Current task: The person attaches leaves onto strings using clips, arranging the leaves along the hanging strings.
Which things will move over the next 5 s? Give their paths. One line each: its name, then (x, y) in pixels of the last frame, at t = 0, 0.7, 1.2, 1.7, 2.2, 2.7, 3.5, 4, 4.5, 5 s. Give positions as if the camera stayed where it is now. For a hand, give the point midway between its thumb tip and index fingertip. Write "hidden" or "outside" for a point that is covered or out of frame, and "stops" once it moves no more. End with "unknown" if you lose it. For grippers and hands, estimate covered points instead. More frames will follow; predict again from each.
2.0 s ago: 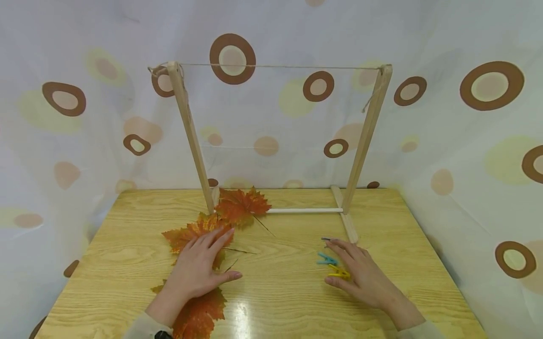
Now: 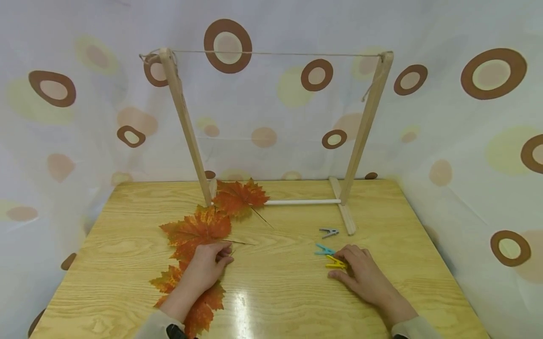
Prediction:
orange maple leaf: (195, 299) (194, 300) (193, 300) (195, 300) (193, 298) (190, 287) (205, 257) (212, 236) (220, 212) (227, 186)
yellow clothespin: (336, 263) (335, 263) (336, 263) (334, 261) (330, 251) (328, 245) (337, 215) (338, 189) (338, 162) (332, 130)
left hand: (242, 247) (241, 247) (237, 255) (238, 250) (236, 241) (234, 235) (235, 211) (242, 184) (245, 160) (247, 137)
right hand: (335, 261) (335, 261) (334, 261) (337, 256) (330, 246) (328, 240) (337, 207) (338, 182) (338, 154) (334, 119)

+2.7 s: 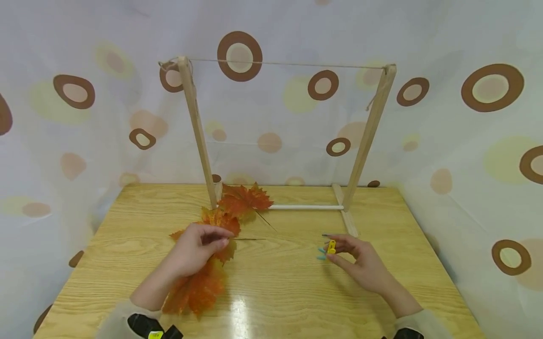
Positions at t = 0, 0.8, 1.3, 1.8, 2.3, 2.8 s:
orange maple leaf: (198, 283) (215, 253) (223, 233) (231, 210) (238, 185) hidden
yellow clothespin: (332, 248) (340, 218) (342, 192) (343, 166) (338, 135) hidden
left hand: (240, 237) (242, 212) (249, 186) (252, 163) (255, 141) unknown
right hand: (331, 244) (340, 211) (342, 186) (342, 159) (339, 125) unknown

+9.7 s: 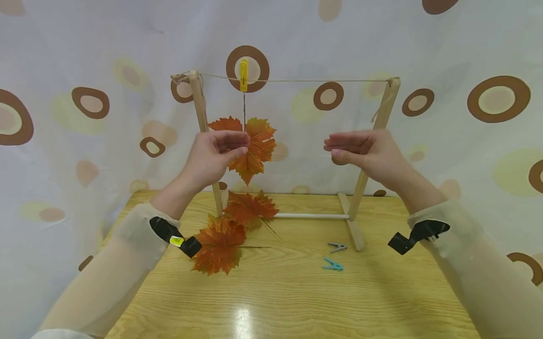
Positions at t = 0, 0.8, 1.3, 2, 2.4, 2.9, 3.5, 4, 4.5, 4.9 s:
left hand: (255, 146) (254, 171) (254, 184) (257, 196) (259, 206) (261, 214) (264, 227) (266, 233) (267, 239) (268, 241)
right hand: (334, 148) (336, 170) (334, 179) (331, 194) (330, 204) (328, 216) (331, 226) (333, 232) (331, 240) (332, 245)

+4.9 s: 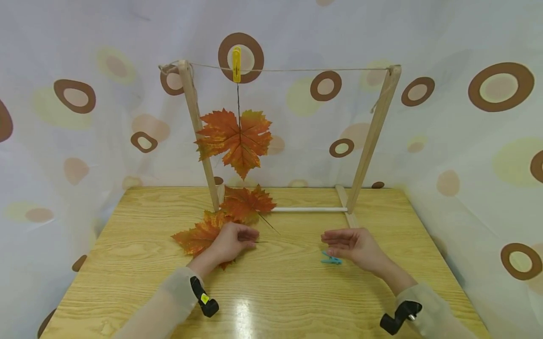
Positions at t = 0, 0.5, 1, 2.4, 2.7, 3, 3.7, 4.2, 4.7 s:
orange maple leaf: (203, 236) (206, 235) (206, 234) (219, 242) (226, 241) (232, 241) (238, 236) (251, 227) (258, 220)
turquoise clothespin: (332, 259) (332, 259) (332, 259) (332, 257) (332, 258) (332, 257) (329, 253) (330, 251) (335, 236)
left hand: (265, 237) (266, 237) (266, 237) (264, 223) (265, 217) (265, 211) (267, 197) (273, 188) (277, 179)
right hand: (330, 240) (331, 243) (331, 246) (329, 252) (326, 253) (326, 254) (327, 249) (329, 248) (334, 234)

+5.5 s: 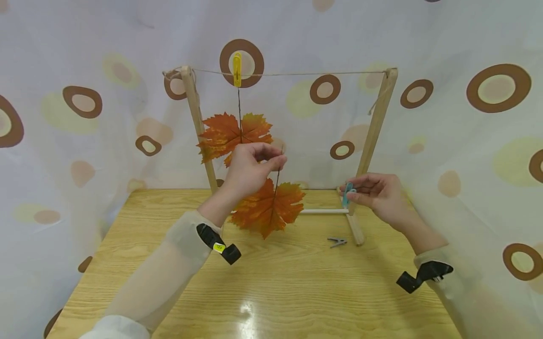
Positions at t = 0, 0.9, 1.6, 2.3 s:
orange maple leaf: (271, 204) (288, 187) (293, 172) (295, 159)
turquoise clothespin: (348, 195) (354, 150) (348, 119) (337, 84)
left hand: (292, 159) (306, 139) (312, 124) (314, 109)
right hand: (349, 192) (356, 145) (349, 111) (338, 75)

